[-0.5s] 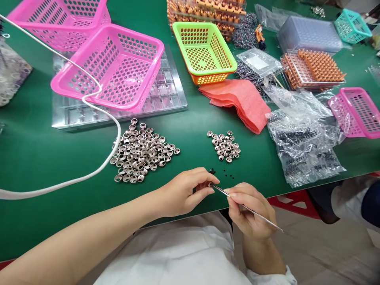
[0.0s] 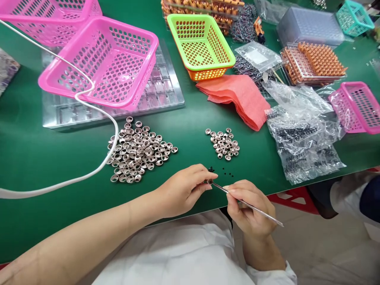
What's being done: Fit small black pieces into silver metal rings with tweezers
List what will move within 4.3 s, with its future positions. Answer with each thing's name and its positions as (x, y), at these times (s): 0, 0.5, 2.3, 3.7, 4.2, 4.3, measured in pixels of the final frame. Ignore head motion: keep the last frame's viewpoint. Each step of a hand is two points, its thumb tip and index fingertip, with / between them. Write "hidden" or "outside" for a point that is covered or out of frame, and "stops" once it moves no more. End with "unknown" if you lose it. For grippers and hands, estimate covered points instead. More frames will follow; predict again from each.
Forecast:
metal tweezers: (246, 203) (245, 205) hidden (229, 220) (230, 222) (231, 222)
silver metal ring: (210, 181) (209, 180) (214, 185) (216, 192) stops
left hand: (208, 184)/(219, 180) (209, 183)/(214, 180) (213, 188)/(218, 184) (212, 192)/(218, 193) (214, 196)/(220, 196) (214, 196)/(219, 196)

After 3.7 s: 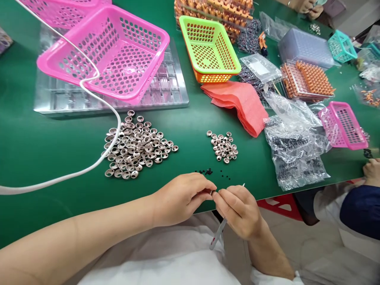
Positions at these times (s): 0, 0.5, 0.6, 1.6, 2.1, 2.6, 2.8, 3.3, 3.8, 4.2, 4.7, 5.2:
metal tweezers: (225, 222) (227, 224) (228, 224) (230, 230) (228, 226) (233, 226) (230, 225) (225, 221) (253, 217) (267, 219) (274, 207) (282, 209)
left hand: (211, 193)/(216, 194) (212, 197)/(218, 198) (212, 197)/(217, 198) (210, 199)/(218, 202) (212, 197)/(217, 198) (213, 198)/(218, 200) (211, 198)/(217, 201) (211, 200)/(219, 202) (158, 146)/(163, 142) (158, 137)/(159, 136) (223, 164)/(223, 163) (225, 167)/(223, 170)
right hand: (221, 203)/(212, 198) (225, 210)/(213, 202) (226, 211)/(212, 204) (224, 212)/(212, 205) (224, 207)/(213, 200) (221, 205)/(216, 200) (220, 207)/(213, 202) (217, 205)/(212, 207) (236, 193)/(240, 194) (247, 194)/(250, 196) (258, 195)/(253, 192) (285, 210)/(262, 195)

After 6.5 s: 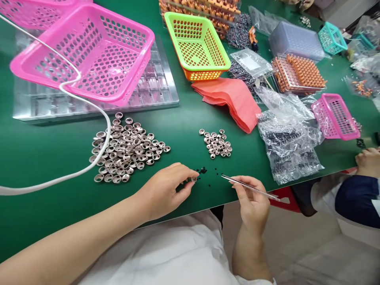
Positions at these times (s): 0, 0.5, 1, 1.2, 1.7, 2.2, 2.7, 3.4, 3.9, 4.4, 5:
metal tweezers: (255, 189) (254, 184) (253, 183) (252, 187) (236, 185) (232, 185) (232, 185) (232, 186) (235, 187) (231, 197) (225, 203)
right hand: (236, 184)/(239, 179) (240, 180)/(242, 178) (239, 179)/(241, 178) (234, 181)/(238, 179) (220, 180)/(221, 178) (217, 182)/(219, 180) (218, 182)/(219, 180) (217, 183)/(219, 181) (219, 183)/(222, 182) (212, 190)/(215, 190) (208, 193)/(207, 193)

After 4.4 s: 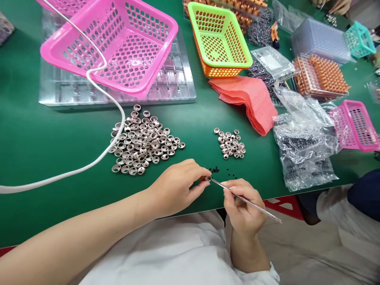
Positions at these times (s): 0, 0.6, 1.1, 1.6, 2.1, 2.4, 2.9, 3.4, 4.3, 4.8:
metal tweezers: (246, 200) (240, 205) (231, 213) (238, 208) (238, 207) (239, 208) (237, 209) (241, 207) (238, 208) (237, 209)
right hand: (225, 191)/(230, 191) (220, 193)/(222, 194) (216, 194)/(214, 194) (219, 194)/(218, 194) (219, 193)/(219, 193) (220, 194)/(221, 194) (219, 195)/(219, 194) (222, 194)/(222, 194) (221, 194)/(218, 194) (220, 194)/(218, 195)

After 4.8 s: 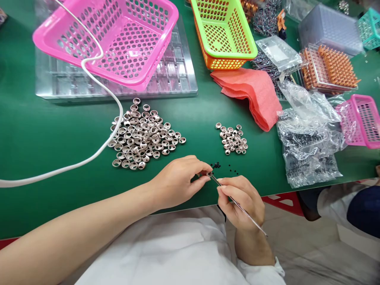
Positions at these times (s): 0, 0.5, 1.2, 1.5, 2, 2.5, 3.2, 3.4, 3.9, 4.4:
metal tweezers: (239, 205) (263, 222) (229, 207) (228, 211) (229, 215) (235, 215) (233, 187) (233, 178) (211, 151) (157, 120)
silver metal ring: (210, 173) (211, 176) (214, 186) (214, 188) (215, 191) (217, 189) (225, 167) (228, 163) hidden hidden
large heap of silver rings: (144, 136) (144, 136) (144, 136) (144, 136) (144, 136) (144, 136) (144, 136) (144, 136) (144, 136) (152, 134)
left hand: (207, 176)/(212, 174) (210, 177)/(214, 176) (214, 185)/(218, 186) (214, 187)/(218, 189) (215, 190)/(220, 193) (216, 191)/(220, 190) (205, 169)/(214, 161) (201, 162)/(208, 155) (152, 169)/(126, 132) (152, 165)/(145, 110)
right hand: (222, 190)/(220, 190) (244, 201)/(234, 192) (219, 194)/(211, 190) (223, 199)/(212, 195) (224, 205)/(212, 200) (228, 203)/(216, 195) (229, 173)/(224, 169) (234, 167)/(229, 166) (221, 148)/(212, 138) (181, 121)/(180, 111)

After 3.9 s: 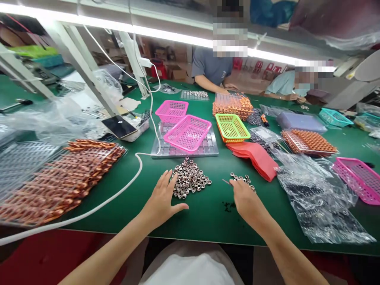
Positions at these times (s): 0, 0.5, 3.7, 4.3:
metal tweezers: (229, 183) (204, 167) stops
large heap of silver rings: (189, 178) (192, 177) (192, 136) (187, 135)
left hand: (188, 202)/(180, 174) (188, 199)/(191, 163) unknown
right hand: (236, 190)/(228, 182) (208, 170)/(208, 164) (197, 112)/(197, 112) (189, 167)/(181, 159)

